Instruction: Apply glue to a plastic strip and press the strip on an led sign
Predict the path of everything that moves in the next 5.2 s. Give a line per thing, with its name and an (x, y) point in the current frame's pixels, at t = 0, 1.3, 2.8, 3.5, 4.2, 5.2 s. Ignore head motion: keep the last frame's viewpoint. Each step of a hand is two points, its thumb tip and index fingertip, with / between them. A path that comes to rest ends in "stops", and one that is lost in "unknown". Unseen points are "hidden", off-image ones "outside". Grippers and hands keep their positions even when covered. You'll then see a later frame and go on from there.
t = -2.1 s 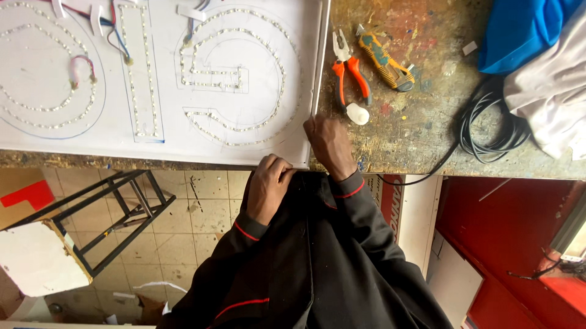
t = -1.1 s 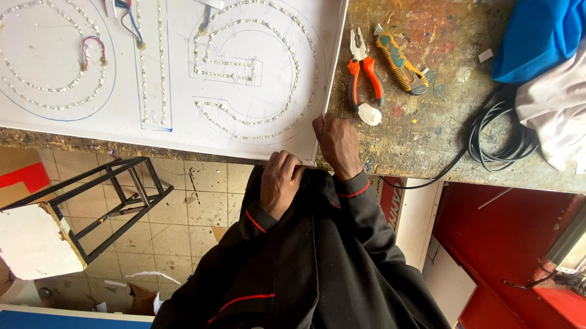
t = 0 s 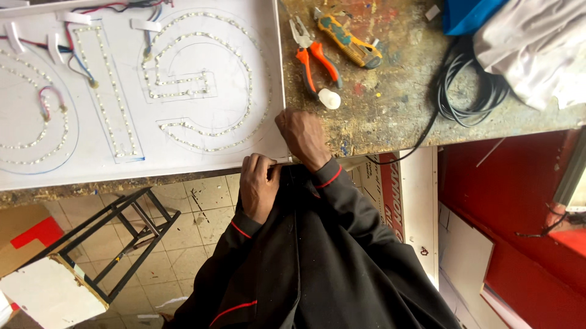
long white plastic strip: (280, 69) (279, 67) (276, 43) (276, 35) (280, 46) (282, 33)
left hand: (280, 164)/(272, 167) (288, 162)/(277, 165) (280, 162)/(275, 167) (283, 164)/(274, 162) (281, 169)/(273, 166) (283, 86)/(281, 83)
right hand: (283, 115)/(289, 128) (282, 115)/(287, 126) (278, 115)/(286, 127) (277, 114)/(288, 127) (278, 138)/(291, 127) (279, 138)/(295, 139)

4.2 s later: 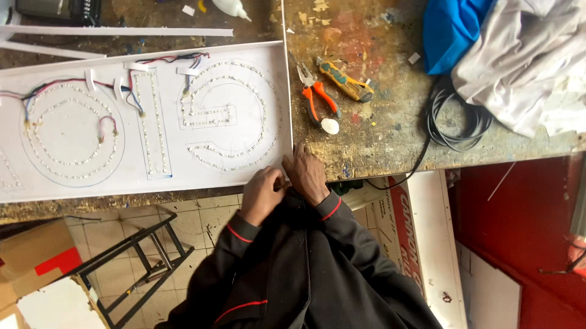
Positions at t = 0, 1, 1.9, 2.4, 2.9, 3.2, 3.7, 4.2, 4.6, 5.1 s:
long white plastic strip: (288, 84) (290, 74) (287, 53) (290, 52) (289, 55) (288, 54) (289, 55) (287, 53) (287, 48) (285, 37)
small white glue bottle: (330, 126) (330, 126) (286, 153) (278, 144) (276, 145) (278, 168) (281, 171) (278, 171) (278, 167) (277, 143)
left hand: (287, 187)/(280, 184) (291, 117)/(289, 114) (295, 119)/(290, 117) (299, 119)/(298, 117) (297, 120)/(295, 116) stops
right hand: (285, 160)/(297, 151) (285, 156)/(300, 160) (271, 155)/(275, 151) (278, 136)/(269, 140) (276, 138)/(265, 140) (279, 161)/(269, 163) (285, 166)/(275, 165) (285, 168)/(276, 163) (284, 167)/(277, 161) (281, 138)/(273, 139)

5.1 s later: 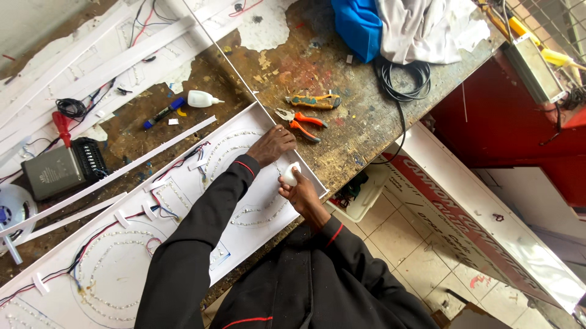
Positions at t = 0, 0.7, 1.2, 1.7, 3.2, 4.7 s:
long white plastic strip: (254, 97) (251, 94) (252, 96) (252, 97) (238, 77) (242, 78)
small white glue bottle: (291, 175) (290, 167) (325, 157) (337, 135) stops
left hand: (293, 147)/(293, 148) (294, 148)/(294, 148) (292, 148)/(295, 147) (290, 145)/(301, 144) (256, 106)/(258, 105) (256, 103)/(258, 103)
right hand: (293, 168)/(286, 174) (288, 161)/(285, 166) (320, 164)/(322, 160) (334, 140)/(343, 130) (291, 151)/(292, 149) (293, 151)/(293, 149)

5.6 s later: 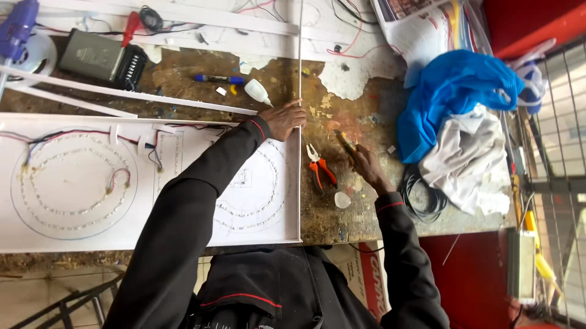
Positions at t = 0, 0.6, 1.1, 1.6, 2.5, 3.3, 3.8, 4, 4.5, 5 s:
long white plastic strip: (300, 101) (301, 92) (300, 94) (302, 95) (304, 96) (305, 94) (305, 93) (305, 92) (308, 90) (307, 64)
yellow utility knife: (347, 145) (338, 135) (326, 129) (313, 123) (315, 123) (317, 122) (319, 124) (320, 124) (343, 122) (357, 123)
left hand: (294, 126)/(300, 127) (288, 133)/(299, 128) (289, 134)/(298, 126) (289, 133)/(302, 120) (294, 131)/(304, 121) (295, 130)/(304, 120) (295, 128)/(303, 119) (297, 128)/(303, 119) (300, 131)/(308, 121) (306, 123)/(298, 128)
right hand: (350, 153)/(347, 158) (337, 145)/(336, 143) (324, 142)/(316, 128) (314, 130)/(307, 123) (317, 132)/(309, 125) (318, 128)/(305, 119) (318, 130)/(309, 120) (319, 130)/(313, 122) (343, 130)/(343, 110) (296, 170)/(303, 157)

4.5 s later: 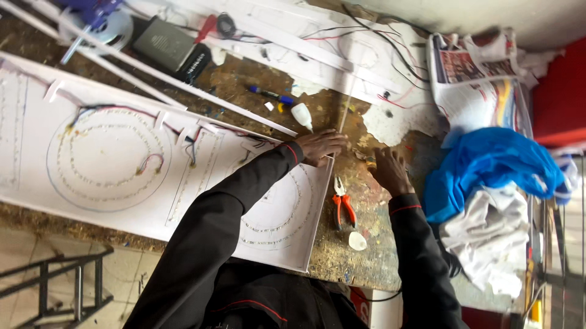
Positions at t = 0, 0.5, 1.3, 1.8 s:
long white plastic strip: (342, 123) (349, 100) stops
yellow utility knife: (368, 162) (382, 167) stops
left hand: (325, 161)/(336, 153) (334, 154)/(325, 157) (338, 162)/(338, 163) (343, 156)/(338, 160)
right hand: (368, 170)/(373, 151) (314, 198)/(324, 188) stops

